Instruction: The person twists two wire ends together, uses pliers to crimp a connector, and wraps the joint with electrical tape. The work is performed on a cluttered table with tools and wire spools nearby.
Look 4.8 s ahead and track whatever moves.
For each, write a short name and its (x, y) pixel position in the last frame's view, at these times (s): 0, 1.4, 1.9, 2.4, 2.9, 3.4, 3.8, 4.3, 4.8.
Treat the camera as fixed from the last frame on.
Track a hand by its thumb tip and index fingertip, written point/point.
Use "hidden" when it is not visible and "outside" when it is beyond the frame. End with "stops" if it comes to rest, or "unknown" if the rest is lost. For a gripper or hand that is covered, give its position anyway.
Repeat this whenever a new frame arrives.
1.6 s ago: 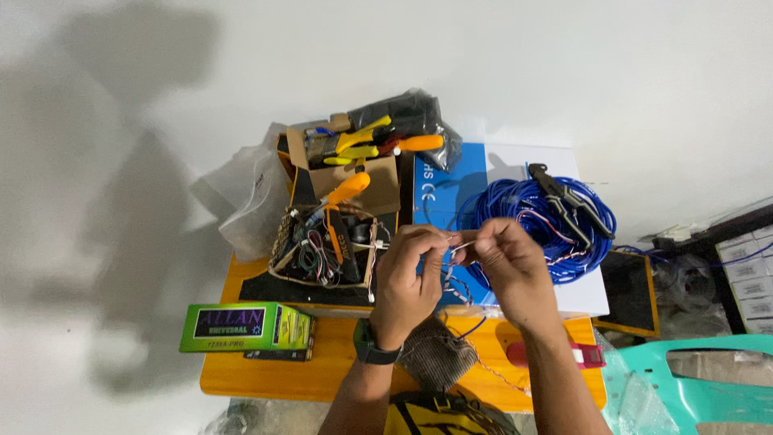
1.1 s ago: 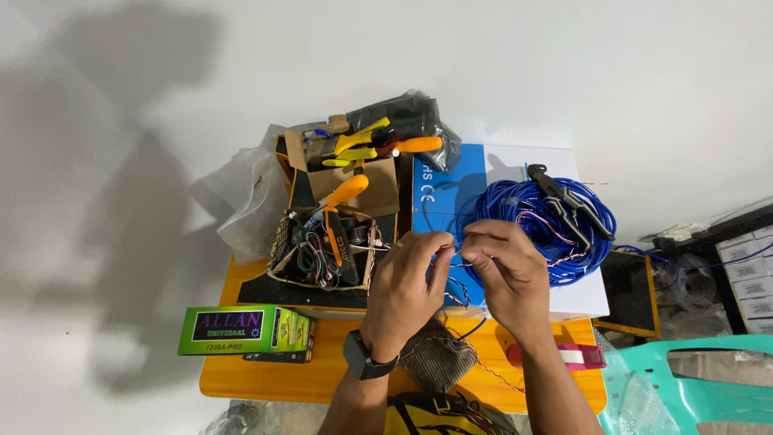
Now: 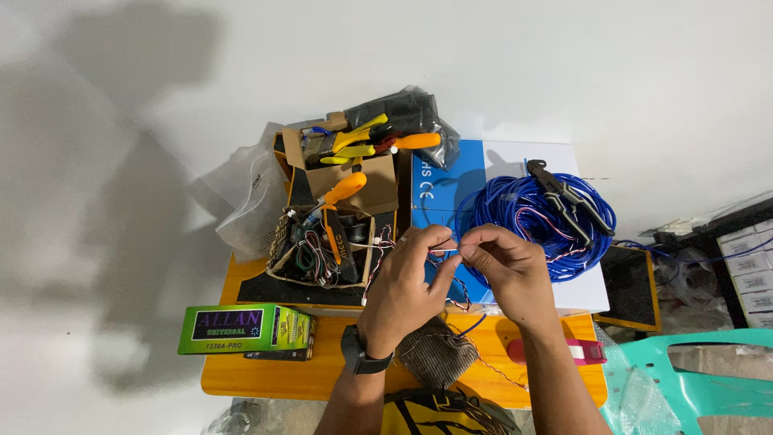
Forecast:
left hand: (458, 261)/(446, 233) (462, 261)/(441, 263) (456, 259)/(430, 249) (454, 255)/(428, 245) (451, 253)/(426, 246) (449, 253)/(424, 244) (453, 256)/(428, 245) (451, 257)/(428, 245) (455, 257)/(429, 258)
right hand: (467, 250)/(464, 245) (471, 254)/(474, 260) (470, 261)/(468, 253) (463, 256)/(468, 241) (457, 258)/(465, 240) (459, 261)/(463, 246) (461, 259)/(466, 249) (467, 263)/(463, 249) (469, 260)/(470, 261)

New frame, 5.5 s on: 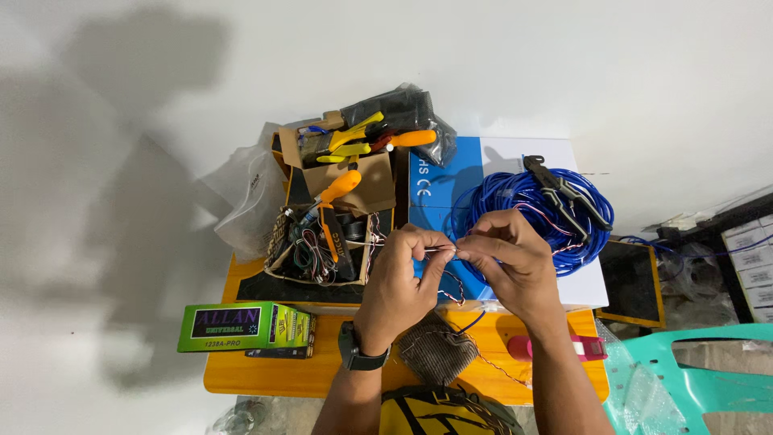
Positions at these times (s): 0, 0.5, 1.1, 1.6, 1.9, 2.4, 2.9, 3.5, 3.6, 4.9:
left hand: (451, 252)/(422, 250) (458, 255)/(435, 261) (452, 250)/(424, 249) (452, 251)/(421, 256) (451, 252)/(421, 254) (454, 252)/(437, 264) (451, 251)/(427, 243) (455, 251)/(433, 256) (452, 248)/(425, 252) (449, 252)/(423, 236)
right hand: (462, 256)/(461, 244) (472, 254)/(469, 260) (463, 254)/(467, 249) (473, 243)/(469, 232) (461, 253)/(461, 241) (471, 251)/(476, 264) (461, 253)/(462, 243) (467, 253)/(474, 258) (467, 244)/(467, 249) (468, 243)/(460, 234)

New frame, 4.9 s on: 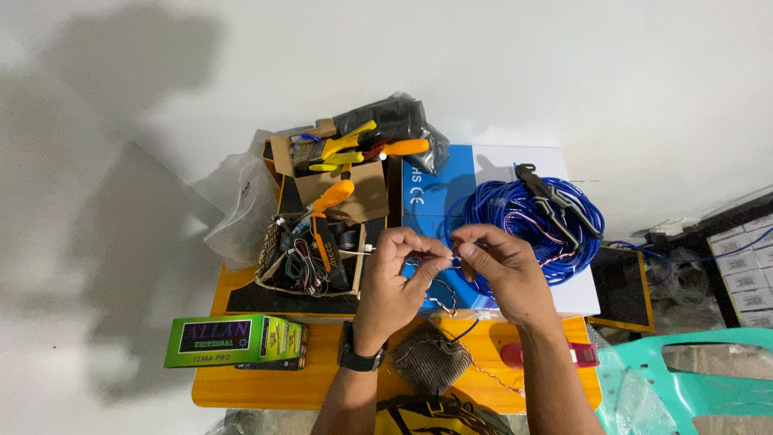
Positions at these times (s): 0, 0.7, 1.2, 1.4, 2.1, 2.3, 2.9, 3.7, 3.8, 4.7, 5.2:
left hand: (445, 260)/(419, 244) (419, 243)/(412, 237) (427, 244)/(433, 237) (433, 253)/(440, 247) (436, 266)/(437, 259) (433, 264)/(437, 257) (445, 258)/(435, 252) (442, 255)/(440, 244) (443, 255)/(439, 244) (445, 258)/(441, 250) (447, 265)/(452, 254)
right hand: (464, 250)/(456, 241) (476, 245)/(469, 245) (457, 254)/(457, 250) (454, 256)/(453, 248) (451, 265)/(447, 258) (450, 261)/(446, 256) (456, 253)/(450, 250) (456, 256)/(455, 245) (455, 259)/(458, 244) (455, 267)/(454, 254) (467, 258)/(474, 265)

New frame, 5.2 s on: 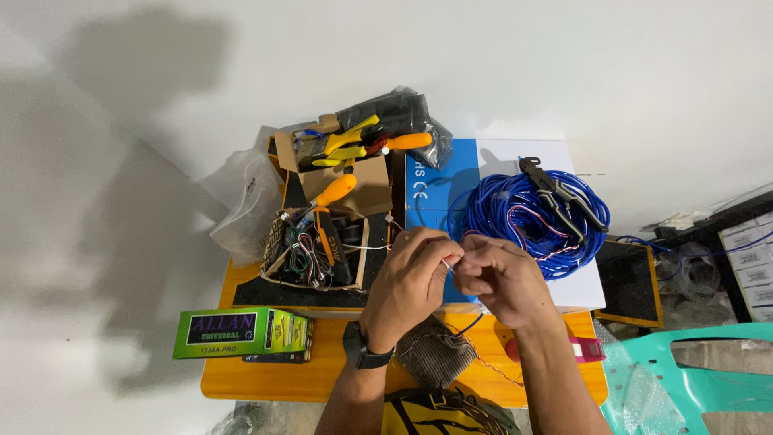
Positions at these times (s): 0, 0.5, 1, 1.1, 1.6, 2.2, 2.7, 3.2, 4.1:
left hand: (450, 259)/(456, 248) (448, 249)/(442, 242) (445, 255)/(447, 250) (446, 252)/(442, 245) (445, 250)/(434, 242) (442, 257)/(447, 254) (441, 251)/(435, 247) (440, 253)/(438, 251) (444, 262)/(447, 260)
right hand: (471, 252)/(478, 259) (459, 255)/(457, 243) (467, 250)/(474, 264) (471, 250)/(466, 257) (459, 253)/(457, 240) (467, 257)/(469, 267) (455, 257)/(454, 242) (471, 258)/(461, 257) (471, 260)/(471, 266)

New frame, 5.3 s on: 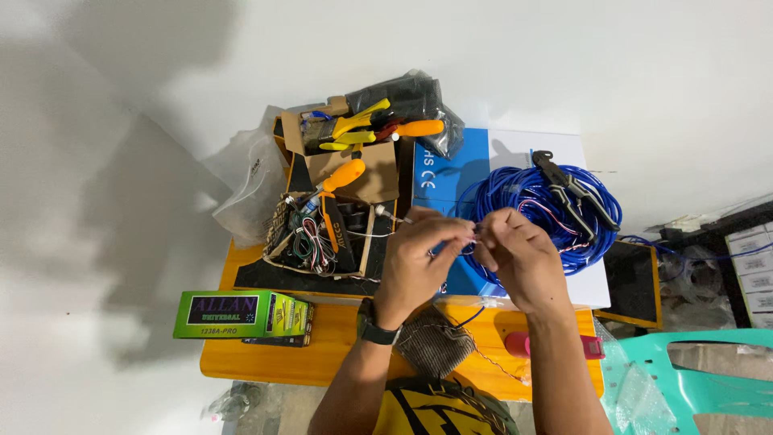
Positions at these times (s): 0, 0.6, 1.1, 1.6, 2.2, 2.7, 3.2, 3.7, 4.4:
bundle of twisted red, white and black wires: (471, 244) (465, 247) (475, 238) (473, 236) (493, 216) stops
roll of black electrical tape: (355, 217) (355, 217) (355, 217) (350, 212) (387, 200) (426, 229) (435, 242) (450, 265) (472, 278)
left hand: (467, 238)/(467, 229) (450, 215)/(443, 201) (348, 208)/(348, 198) (342, 214)/(345, 197) (379, 226)/(384, 212) (413, 250)/(410, 238) (434, 262)/(427, 226) (440, 279)/(438, 246) (464, 283)/(465, 257)
right hand: (502, 223)/(493, 233) (477, 224)/(468, 226) (495, 203)/(494, 200) (485, 203)/(508, 192) (436, 224)/(434, 206) (424, 272)/(434, 211) (439, 282)/(447, 221) (476, 279)/(475, 258) (492, 294)/(482, 274)

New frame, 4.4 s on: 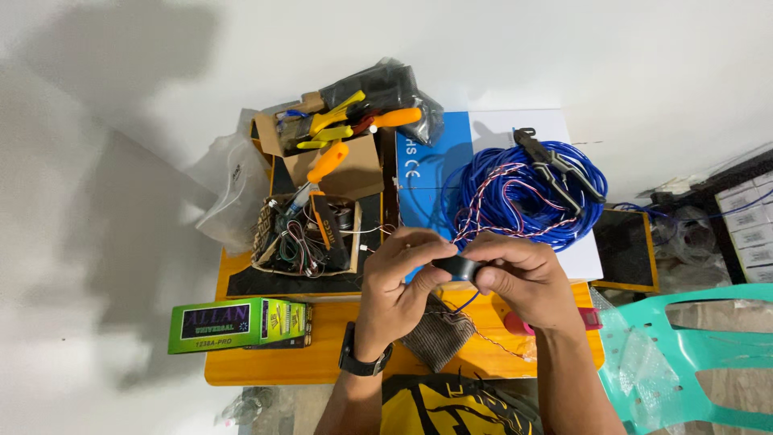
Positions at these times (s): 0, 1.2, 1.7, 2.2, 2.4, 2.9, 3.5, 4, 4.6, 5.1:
roll of black electrical tape: (458, 266) (532, 238) (544, 240) (549, 242) (539, 245) (498, 246) (462, 225) (442, 225) (430, 223) (437, 214)
left hand: (451, 272)/(450, 245) (513, 257)/(512, 243) (524, 258)/(524, 249) (521, 260)/(527, 257) (508, 263)/(513, 261) (469, 268)/(475, 263) (436, 246)/(434, 237) (422, 245)/(416, 240) (415, 235)/(408, 236) (431, 240)/(426, 204)
right hand: (482, 280)/(470, 260) (520, 265)/(517, 245) (533, 264)/(528, 247) (535, 268)/(532, 249) (527, 270)/(523, 253) (488, 274)/(487, 257) (456, 257)/(455, 236) (444, 256)/(440, 236) (434, 249)/(435, 229) (437, 242)/(440, 222)

